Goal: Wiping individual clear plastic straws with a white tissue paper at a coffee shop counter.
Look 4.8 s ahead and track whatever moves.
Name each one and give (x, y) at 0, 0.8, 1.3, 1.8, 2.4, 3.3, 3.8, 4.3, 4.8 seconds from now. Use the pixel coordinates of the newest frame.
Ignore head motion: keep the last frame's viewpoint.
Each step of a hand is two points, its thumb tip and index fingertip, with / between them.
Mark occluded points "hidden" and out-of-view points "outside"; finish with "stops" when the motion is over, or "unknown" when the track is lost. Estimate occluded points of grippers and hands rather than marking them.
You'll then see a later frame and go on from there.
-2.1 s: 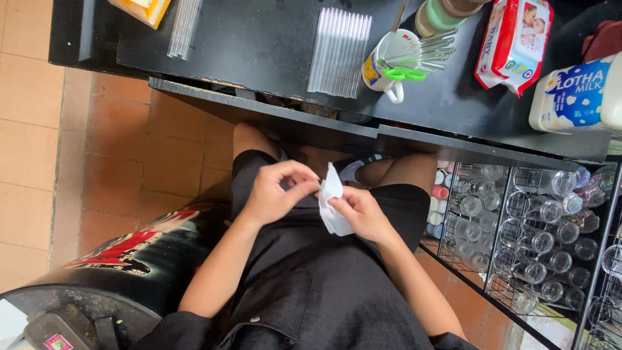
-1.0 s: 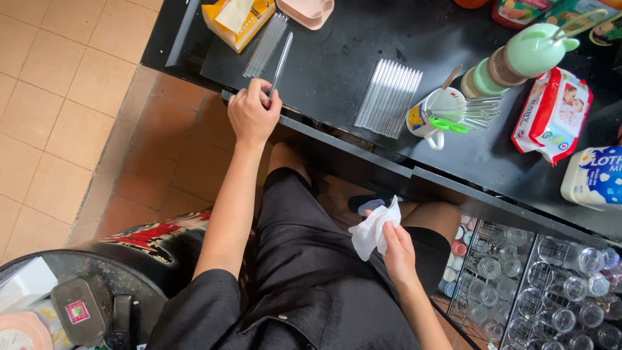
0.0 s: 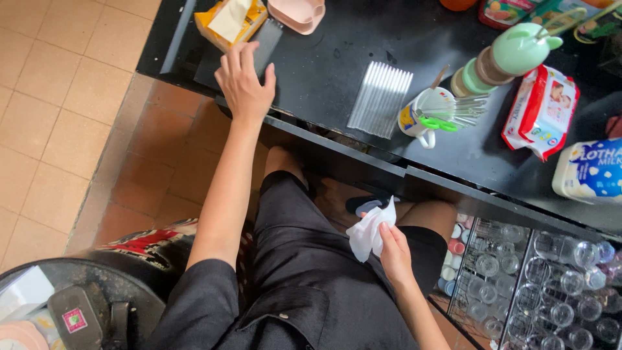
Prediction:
white tissue paper: (369, 230) (381, 227) (378, 211) (363, 208) (383, 207) (382, 207) (368, 208) (379, 205) (385, 206)
clear plastic straw: hidden (352, 85) (360, 187) (360, 214) (369, 217) (367, 206) (367, 206) (363, 208) (364, 211)
left hand: (271, 66)/(255, 43) (341, 110)/(332, 110) (354, 207)/(353, 205) (355, 227)/(355, 223) (354, 226)/(353, 222) (348, 209)/(353, 205) (347, 212)/(349, 208) stops
right hand: (384, 223)/(366, 215) (399, 221)/(375, 208) (407, 216)/(379, 198) (369, 216)/(363, 205) (389, 207)/(382, 209) (384, 205)/(380, 202) (370, 207)/(367, 203) (382, 206)/(381, 199) (391, 204)/(388, 200)

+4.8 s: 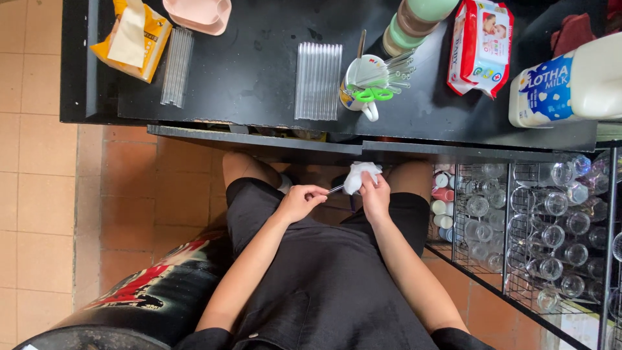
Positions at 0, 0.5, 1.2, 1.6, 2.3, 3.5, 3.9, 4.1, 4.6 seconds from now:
white tissue paper: (361, 176) (338, 183) (350, 176) (349, 177) (345, 176) (337, 178) (335, 173) (340, 168) (334, 171)
left hand: (324, 198)/(326, 192) (323, 197)/(324, 195) (323, 200)/(324, 194) (322, 200)/(324, 195) (321, 200)/(323, 194) (322, 198)/(323, 195) (323, 184)/(324, 177) (316, 152)/(317, 146) (330, 177)/(327, 171)
right hand: (366, 172)/(362, 168) (340, 185)/(337, 178) (356, 175)/(352, 172) (356, 176)/(354, 170) (349, 178)/(348, 173) (340, 184)/(338, 171) (340, 183)/(339, 169) (343, 176)/(343, 165) (338, 178)/(338, 169)

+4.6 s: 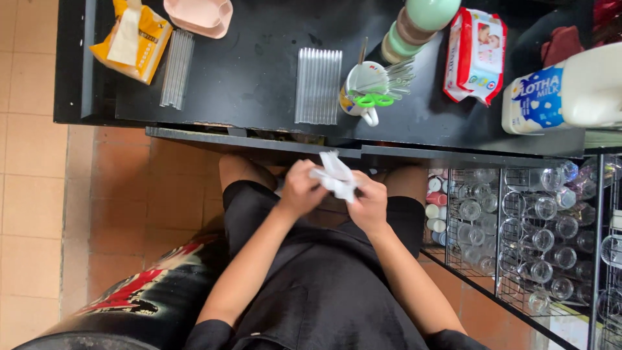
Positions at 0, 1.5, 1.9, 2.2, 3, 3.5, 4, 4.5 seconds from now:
white tissue paper: (335, 177) (330, 226) (328, 229) (328, 217) (328, 218) (330, 233) (323, 223) (330, 222)
left hand: (331, 184)/(328, 178) (304, 192)/(304, 180) (299, 191)/(294, 182) (324, 202)/(322, 193) (326, 203)/(326, 193) (283, 182)/(281, 171) (318, 210)/(316, 201) (301, 195)/(297, 187)
right hand: (339, 184)/(340, 175) (329, 227)/(322, 221) (334, 225)/(323, 219) (332, 218)/(323, 211) (333, 213)/(324, 206) (335, 226)/(324, 221) (329, 221)/(321, 215) (337, 220)/(322, 206)

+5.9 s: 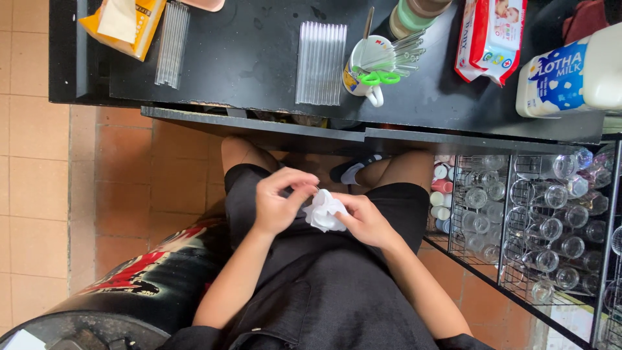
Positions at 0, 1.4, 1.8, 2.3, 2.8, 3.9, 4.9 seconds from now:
white tissue paper: (325, 211) (321, 206) (328, 208) (356, 189) (360, 193) (366, 196) (355, 196)
clear plastic straw: hidden hidden (307, 187) (206, 95) (202, 61) (185, 38) hidden
left hand: (315, 187)/(313, 180) (308, 191)/(303, 184) (290, 180)/(283, 174) (187, 113)/(179, 120) (203, 93)/(197, 96) (194, 61)/(168, 40) (284, 96)/(277, 102)
right hand: (332, 212)/(321, 197) (325, 206)/(315, 196) (331, 205)/(320, 201) (368, 187)/(356, 187) (367, 189)/(355, 194) (380, 185)/(360, 180) (361, 190)/(352, 182)

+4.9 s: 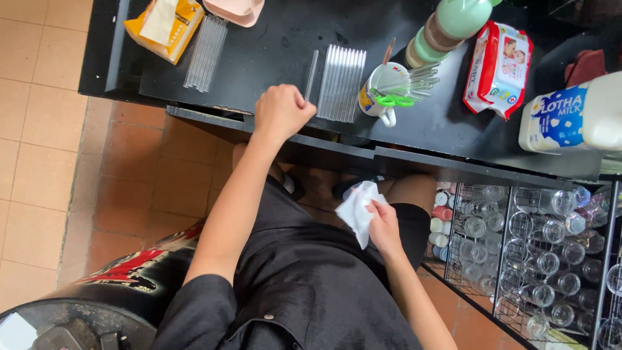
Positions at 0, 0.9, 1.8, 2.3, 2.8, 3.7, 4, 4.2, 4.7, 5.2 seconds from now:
white tissue paper: (360, 210) (360, 192) (346, 193) (371, 186) (350, 190) (348, 196) (335, 208) (328, 212) (335, 215) (335, 221)
clear plastic straw: (311, 78) (348, 207) (356, 186) (350, 191) (359, 185) (351, 180) (334, 187) (321, 192) (325, 197) (316, 191)
left hand: (304, 108)/(297, 112) (342, 212)/(343, 209) (334, 201)/(335, 196) (335, 201)/(338, 194) (333, 199)/(336, 195) (334, 198)/(337, 194) (325, 183)/(331, 173) (314, 178)/(316, 167) (310, 185)/(313, 175) (303, 178)/(304, 170)
right hand: (366, 204)/(358, 197) (365, 189)/(365, 176) (347, 192)/(343, 188) (377, 181)/(371, 177) (351, 190)/(350, 183) (350, 196)/(342, 187) (337, 206)/(325, 203) (331, 212)/(324, 199) (340, 213)/(327, 205) (343, 216)/(336, 222)

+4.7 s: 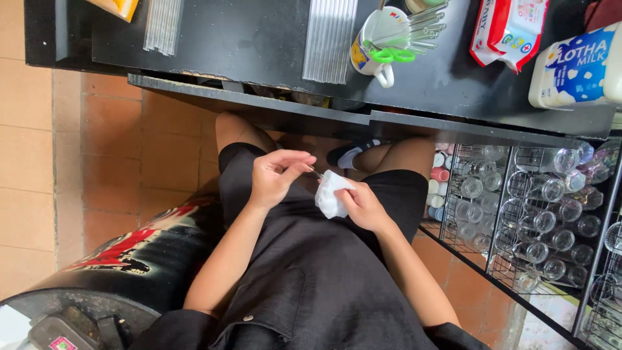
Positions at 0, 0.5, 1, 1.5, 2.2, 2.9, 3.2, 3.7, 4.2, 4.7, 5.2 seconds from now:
white tissue paper: (331, 193) (332, 199) (330, 202) (327, 199) (329, 194) (331, 201) (324, 194) (332, 207) (330, 194) (327, 201) (328, 205)
clear plastic straw: (319, 175) (309, 169) (313, 174) (318, 180) (316, 173) (308, 168) (309, 169) (310, 172) (309, 172) (309, 173) (319, 183)
left hand: (302, 163)/(305, 152) (294, 157)/(295, 148) (322, 184)/(322, 174) (307, 170)/(306, 160) (301, 167)/(299, 157) (288, 151)/(287, 140) (315, 172)/(312, 166) (293, 154)/(289, 146) (326, 182)/(326, 173) (294, 159)/(291, 147) (313, 181)/(311, 170)
right hand: (336, 191)/(322, 183) (340, 194)/(332, 201) (334, 195)/(322, 189) (337, 199)/(323, 183) (340, 193)/(330, 182) (339, 197)/(327, 186) (333, 192)/(323, 186) (340, 202)/(327, 198) (333, 192)/(323, 179) (337, 199)/(322, 187) (338, 199)/(329, 202)

